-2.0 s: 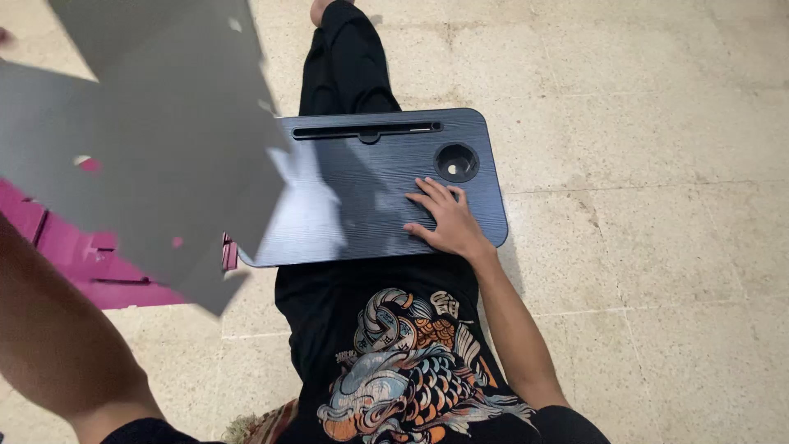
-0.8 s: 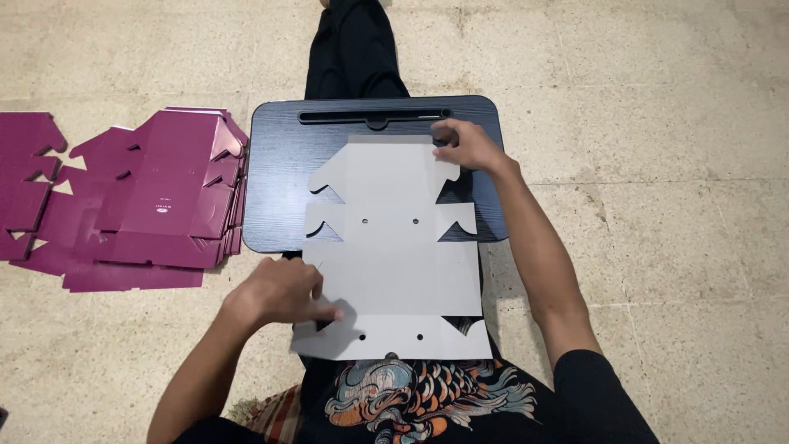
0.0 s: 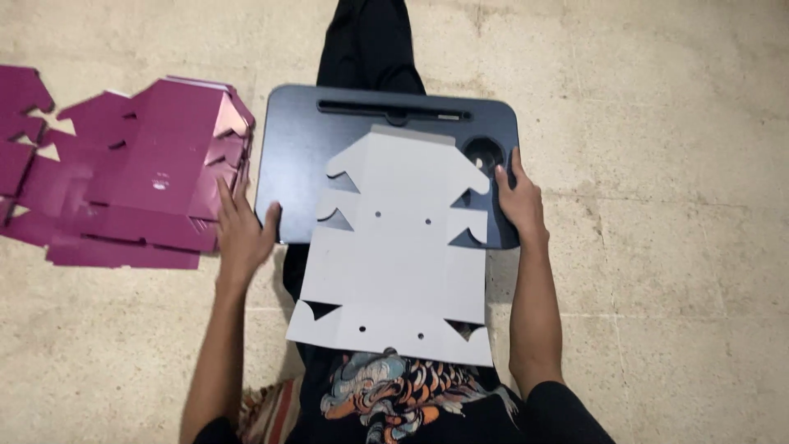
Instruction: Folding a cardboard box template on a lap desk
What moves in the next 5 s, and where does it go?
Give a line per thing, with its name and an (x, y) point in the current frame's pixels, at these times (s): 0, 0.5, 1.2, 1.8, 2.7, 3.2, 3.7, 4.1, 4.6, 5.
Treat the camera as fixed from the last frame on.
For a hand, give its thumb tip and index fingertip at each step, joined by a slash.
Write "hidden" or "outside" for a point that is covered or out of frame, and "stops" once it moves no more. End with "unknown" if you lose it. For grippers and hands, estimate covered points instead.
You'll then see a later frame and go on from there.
white and magenta cardboard box template: (398, 243) (398, 243) (396, 233) (413, 229) (406, 236) (404, 257) (408, 255) (407, 252) stops
dark blue lap desk: (388, 166) (388, 184) (396, 166) (400, 170) stops
left hand: (279, 206)/(246, 181) (275, 247)/(251, 231) (347, 229)/(343, 192) (393, 253)/(400, 196) (408, 195)/(410, 157) (408, 209)/(404, 182) (418, 201)/(409, 172) (417, 198)/(413, 160) (417, 197)/(415, 163) (419, 193)/(410, 153)
right hand: (501, 169)/(516, 151) (496, 171)/(508, 147) (506, 171)/(518, 154) (511, 175)/(520, 157) (478, 345)/(444, 301) (466, 341)/(458, 303) (419, 176)/(422, 142) (417, 166)/(421, 135) (420, 163)/(420, 144) (420, 161)/(417, 154)

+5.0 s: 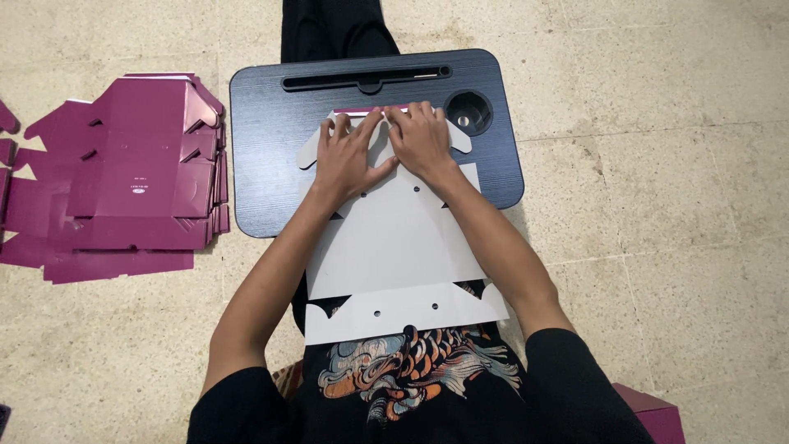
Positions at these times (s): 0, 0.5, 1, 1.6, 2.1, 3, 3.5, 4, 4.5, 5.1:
left hand: (396, 159)/(380, 117) (382, 148)/(365, 113) (379, 147)/(363, 107) (378, 150)/(364, 108) (377, 144)/(363, 108) (377, 145)/(363, 108) (376, 142)/(365, 106) (373, 143)/(362, 109) stops
right hand: (392, 124)/(389, 117) (414, 125)/(414, 116) (371, 126)/(367, 99) (363, 119)/(374, 84) (407, 109)/(407, 106) (418, 121)/(410, 102) (372, 129)/(366, 97) (419, 111)/(414, 101) (399, 117)/(398, 99) (409, 119)/(408, 108)

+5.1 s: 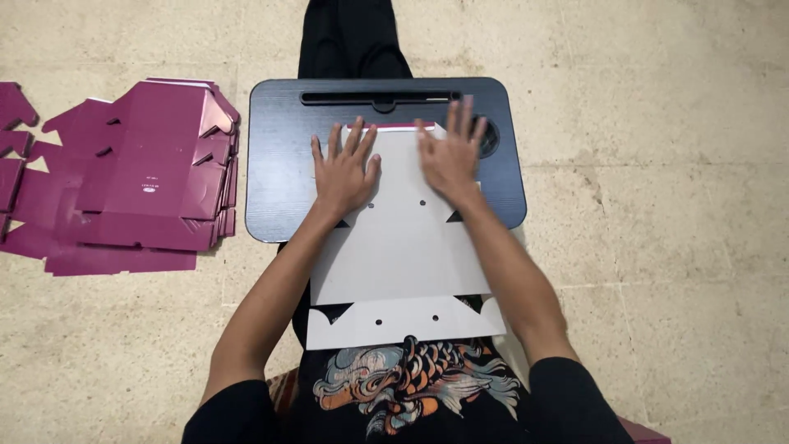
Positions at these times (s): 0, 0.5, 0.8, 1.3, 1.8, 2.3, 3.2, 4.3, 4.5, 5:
white and magenta cardboard box template: (399, 229) (400, 227) (399, 227) (397, 229) (395, 224) (386, 223) stops
left hand: (377, 155)/(374, 126) (373, 152)/(355, 128) (395, 172)/(397, 146) (425, 175)/(427, 147) (403, 148)/(413, 130) (399, 153)/(412, 135) (402, 152)/(412, 133) stops
right hand: (418, 135)/(417, 125) (448, 142)/(444, 123) (462, 140)/(467, 144) (462, 138)/(448, 131) (420, 156)/(419, 142) (421, 115)/(438, 91) (422, 102)/(438, 66) (422, 158)/(439, 98) (421, 150)/(444, 93) (420, 116)/(450, 77)

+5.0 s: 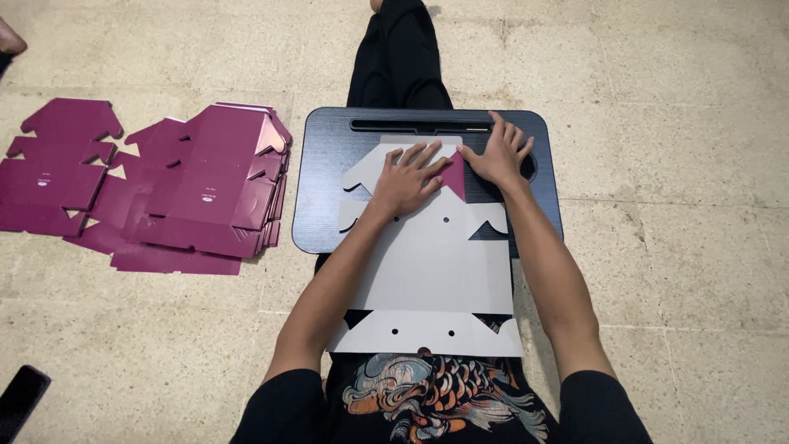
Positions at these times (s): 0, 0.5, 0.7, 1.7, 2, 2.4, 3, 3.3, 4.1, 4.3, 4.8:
left hand: (443, 177)/(451, 158) (443, 177)/(450, 158) (443, 177)/(450, 159) (439, 176)/(450, 160) (439, 176)/(449, 160) (439, 175)/(449, 159) (439, 175)/(449, 160) (439, 176)/(449, 160) (440, 176)/(449, 159) (441, 172)/(447, 154) (434, 161)/(441, 153)
right hand: (460, 149)/(490, 113) (460, 179)/(485, 129) (458, 184)/(487, 130) (461, 183)/(484, 134) (461, 191)/(475, 141) (458, 200)/(463, 158) (462, 146)/(479, 130) (462, 148)/(486, 123) (463, 206)/(475, 161) (449, 217)/(453, 184) (411, 203)/(419, 174)

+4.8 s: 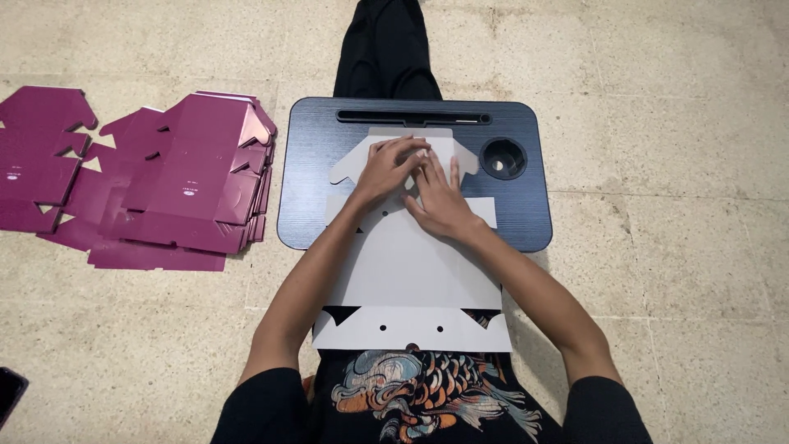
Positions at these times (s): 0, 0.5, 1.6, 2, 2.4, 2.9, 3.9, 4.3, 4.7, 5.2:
left hand: (423, 155)/(430, 147) (412, 162)/(419, 146) (380, 167)/(383, 160) (376, 167)/(381, 155) (373, 184)/(378, 159) (375, 150)/(377, 146) (375, 151)/(376, 147) (378, 158)/(381, 140) (377, 183)/(381, 141) (376, 154)/(379, 143)

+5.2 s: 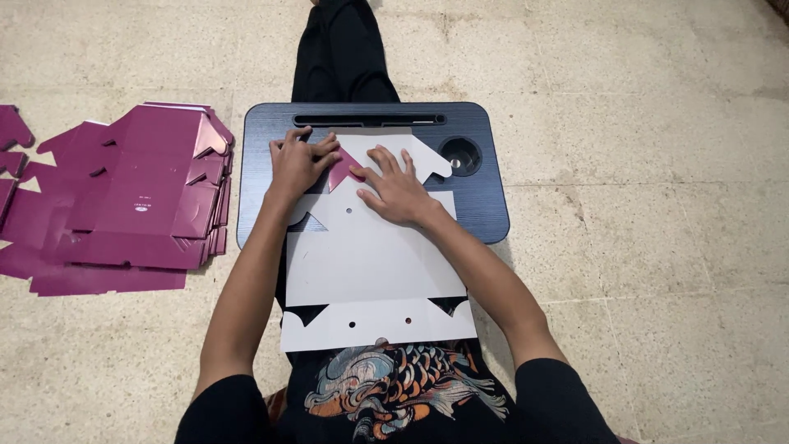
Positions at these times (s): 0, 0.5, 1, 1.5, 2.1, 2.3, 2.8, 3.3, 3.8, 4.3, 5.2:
white and magenta cardboard box template: (376, 236) (376, 235) (376, 235) (376, 236) (376, 236) (377, 237) (377, 233) (377, 237) (379, 231) (380, 204) (379, 213)
left hand: (337, 156)/(339, 145) (339, 188)/(342, 145) (336, 160)/(341, 147) (335, 194)/(343, 147) (339, 171)/(341, 146) (340, 184)/(342, 146) (354, 188)/(338, 143) (325, 170)/(304, 114) (314, 161)/(299, 113) (296, 163)/(307, 128) (404, 227)/(413, 201)
right hand: (357, 191)/(356, 175) (357, 191)/(357, 175) (357, 191)/(357, 175) (357, 191)/(357, 173) (357, 192)/(358, 174) (358, 192)/(358, 174) (358, 191)/(358, 173) (403, 164)/(393, 142) (408, 153)/(427, 118) (428, 157)/(418, 156) (433, 187)/(424, 198)

